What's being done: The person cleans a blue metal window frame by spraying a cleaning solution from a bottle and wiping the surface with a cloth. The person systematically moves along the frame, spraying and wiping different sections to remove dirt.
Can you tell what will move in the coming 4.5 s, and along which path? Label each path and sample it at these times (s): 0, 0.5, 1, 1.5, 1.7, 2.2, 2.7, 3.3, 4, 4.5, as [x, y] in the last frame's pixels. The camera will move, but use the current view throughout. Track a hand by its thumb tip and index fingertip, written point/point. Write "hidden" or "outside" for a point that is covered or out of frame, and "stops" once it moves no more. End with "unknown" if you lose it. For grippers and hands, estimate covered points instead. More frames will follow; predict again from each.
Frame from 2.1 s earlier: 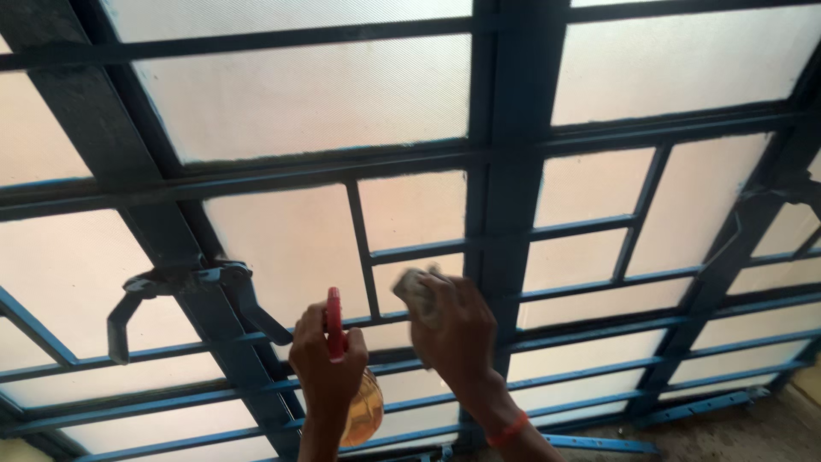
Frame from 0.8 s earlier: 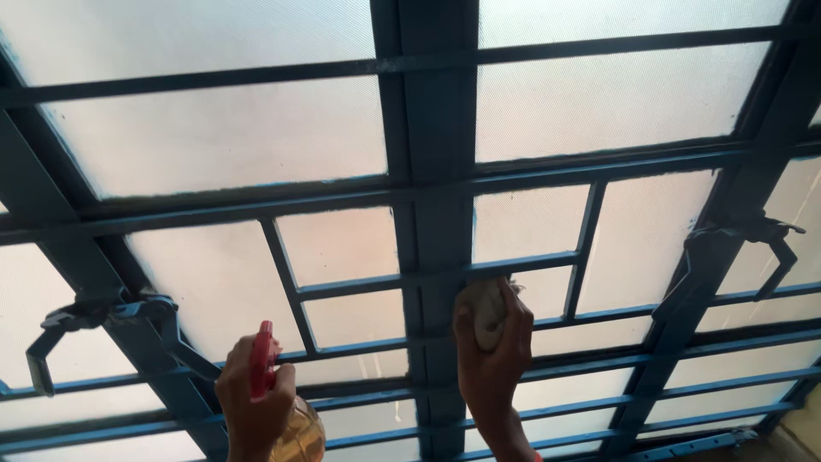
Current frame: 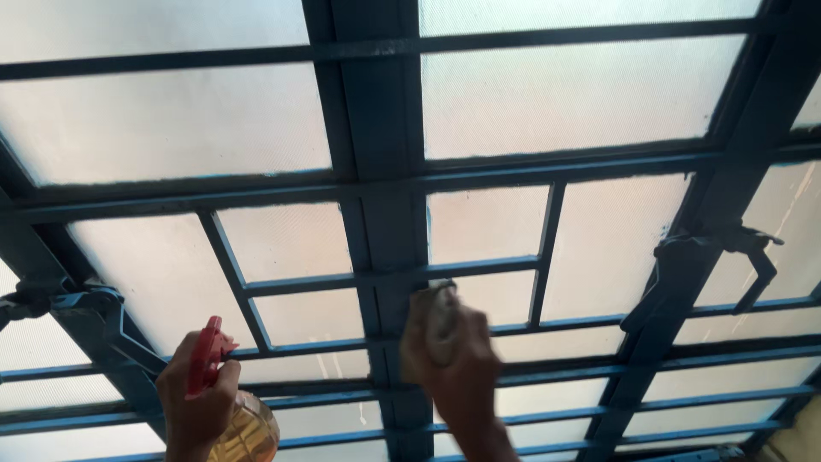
amber spray bottle with red trigger: [233, 411] [223, 398] [207, 373] [212, 377] [201, 372] [196, 365] [228, 389] [224, 395] [234, 406] [232, 403]
grey cleaning cloth: [436, 326] [542, 337] [581, 282] [595, 259] [619, 229] [588, 252] [571, 290] [444, 252] [482, 263] [459, 317]
left hand: [230, 359]/[221, 330] [215, 362]/[213, 333] [225, 380]/[219, 328] [223, 357]/[215, 332] [219, 362]/[217, 321] [232, 350]/[237, 330] [224, 352]/[218, 329] [223, 361]/[217, 328] [228, 362]/[221, 329] [235, 364]/[222, 333]
right hand: [422, 326]/[457, 296] [533, 338]/[553, 309] [552, 296]/[578, 265] [571, 271]/[592, 239] [602, 235]/[628, 200] [587, 257]/[599, 231] [576, 290]/[583, 265] [443, 266]/[448, 244] [461, 264]/[487, 231] [445, 316]/[473, 296]

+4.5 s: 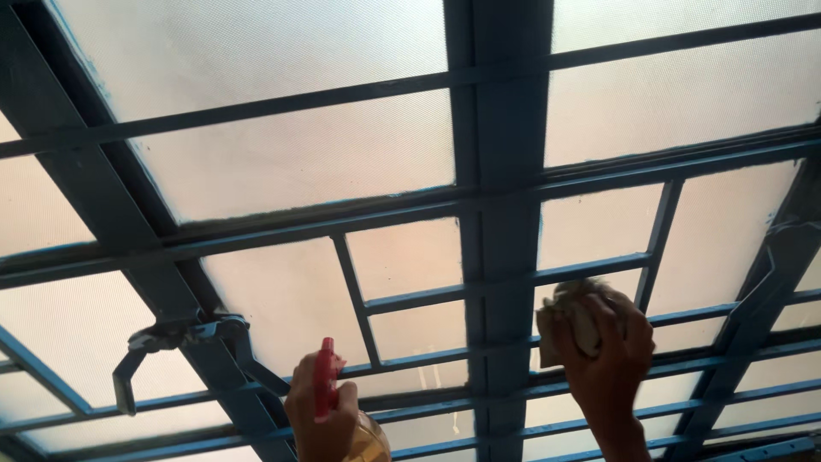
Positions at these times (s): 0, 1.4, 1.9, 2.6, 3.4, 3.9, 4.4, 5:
amber spray bottle with red trigger: [351, 421] [350, 422] [350, 428] [347, 435] [344, 430] [339, 436] [343, 432] [339, 449]
grey cleaning cloth: [575, 321] [466, 343] [450, 343] [442, 332] [415, 288] [407, 290] [369, 288] [409, 336]
right hand: [558, 320]/[587, 298] [449, 335]/[475, 318] [437, 357]/[442, 338] [431, 352]/[431, 337] [421, 302]/[407, 293] [411, 306]/[417, 285] [356, 298]/[355, 277] [396, 348]/[410, 329]

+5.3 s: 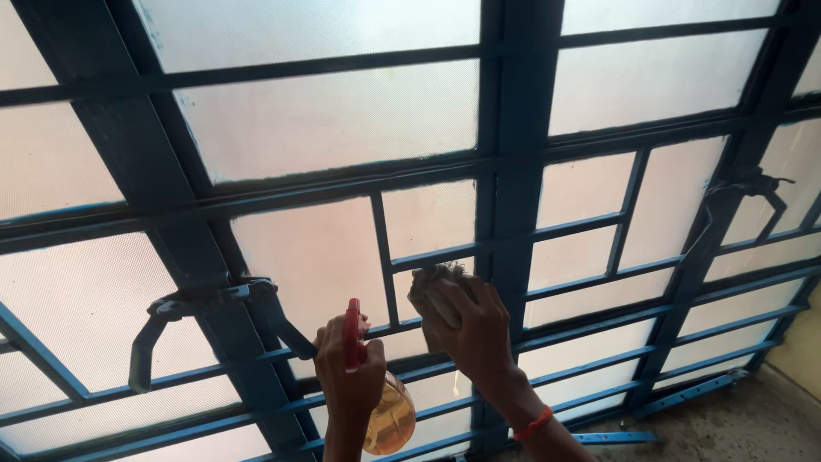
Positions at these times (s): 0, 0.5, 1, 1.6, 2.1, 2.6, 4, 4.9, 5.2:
grey cleaning cloth: [437, 294] [430, 294] [412, 295] [427, 303] [450, 299] [444, 319] [448, 314] [444, 310] [474, 278]
left hand: [368, 344]/[360, 318] [370, 342]/[357, 316] [373, 343]/[356, 318] [367, 343]/[356, 314] [369, 345]/[361, 322] [375, 347]/[335, 309] [415, 338]/[372, 308] [412, 341]/[368, 320] [377, 349]/[321, 329]
right hand: [430, 308]/[439, 280] [427, 279]/[466, 260] [398, 303]/[418, 276] [426, 318]/[448, 264] [450, 311]/[464, 266] [428, 335]/[445, 298] [429, 327]/[447, 293] [436, 329]/[437, 294] [465, 290]/[474, 265]

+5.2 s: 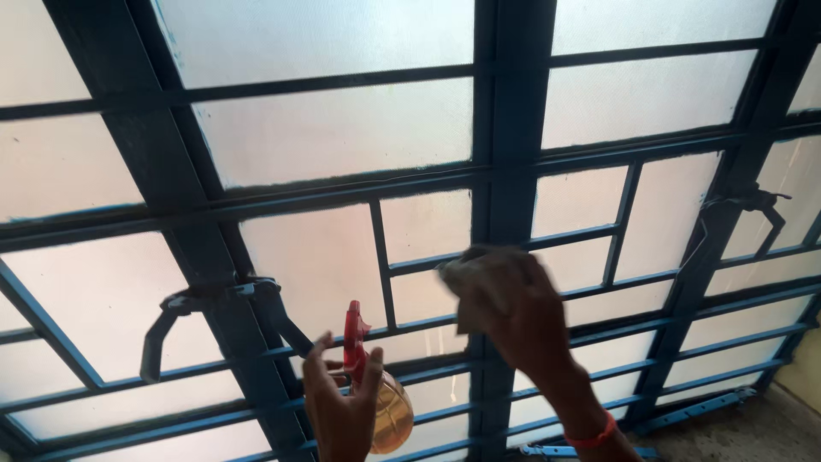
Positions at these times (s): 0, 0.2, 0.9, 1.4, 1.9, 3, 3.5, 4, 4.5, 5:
amber spray bottle with red trigger: [380, 391] [386, 395] [395, 393] [440, 373] [374, 377] [435, 375] [375, 375] [376, 393] stops
grey cleaning cloth: [476, 285] [486, 260] [534, 242] [539, 242] [540, 243] [536, 244] [535, 246] [467, 306] [415, 306] [472, 310]
left hand: [381, 353]/[327, 332] [384, 343]/[346, 326] [390, 358]/[374, 327] [428, 326]/[419, 307] [357, 329]/[341, 305] [419, 317]/[411, 302] [360, 319]/[344, 297] [368, 339]/[353, 316] stops
right hand: [467, 297]/[476, 272] [474, 266]/[491, 240] [533, 233]/[551, 213] [536, 233]/[552, 218] [537, 235]/[551, 219] [534, 236]/[549, 220] [532, 238]/[548, 222] [466, 309]/[484, 284] [398, 313]/[407, 289] [467, 311]/[478, 290]

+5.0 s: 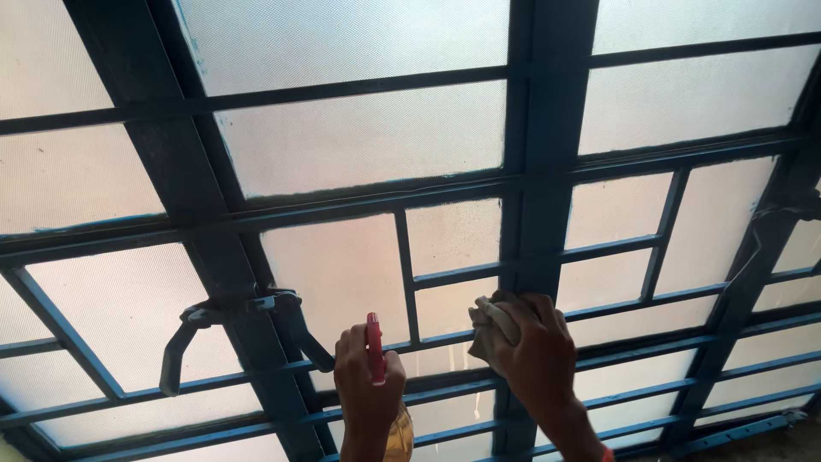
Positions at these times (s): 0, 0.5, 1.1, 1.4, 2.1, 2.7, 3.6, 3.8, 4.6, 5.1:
grey cleaning cloth: [494, 325] [473, 365] [429, 369] [446, 369] [441, 383] [457, 321] [450, 276] [475, 257] [449, 236] [399, 284]
right hand: [489, 326]/[501, 304] [474, 373]/[478, 356] [407, 378]/[429, 350] [440, 381]/[444, 354] [435, 398]/[446, 369] [441, 343]/[460, 304] [462, 283]/[446, 280] [486, 271]/[471, 262] [447, 265]/[454, 229] [393, 321]/[404, 267]

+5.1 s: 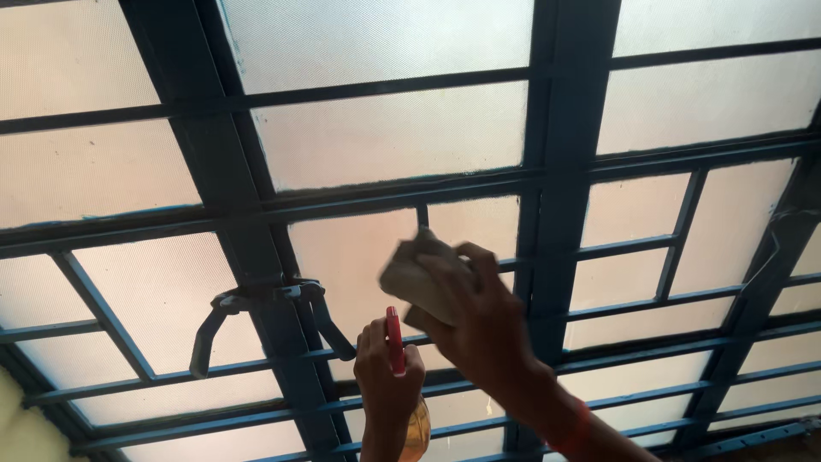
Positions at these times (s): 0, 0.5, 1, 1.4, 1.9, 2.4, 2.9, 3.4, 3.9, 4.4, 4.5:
amber spray bottle with red trigger: [409, 402] [405, 408] [407, 401] [405, 409] [406, 396] [409, 403] [407, 398] [408, 402] [405, 387] [399, 381] [399, 380]
grey cleaning cloth: [423, 276] [389, 287] [395, 275] [400, 312] [487, 269] [439, 300] [430, 258] [511, 272] [565, 279] [643, 254] [619, 263]
left hand: [404, 352]/[389, 321] [411, 333]/[396, 330] [408, 344]/[390, 325] [407, 344]/[390, 326] [400, 350]/[382, 321] [402, 357]/[385, 325] [400, 351]/[381, 319] [400, 352]/[387, 319] [400, 349]/[383, 316] [393, 349]/[379, 324] [392, 349]/[381, 325]
right hand: [416, 312]/[429, 259] [390, 315]/[399, 281] [390, 301]/[398, 264] [398, 332]/[401, 291] [473, 299]/[501, 259] [429, 319]/[440, 287] [419, 279]/[440, 240] [500, 296]/[520, 258] [559, 294]/[583, 263] [622, 269]/[654, 240] [606, 279]/[634, 246]

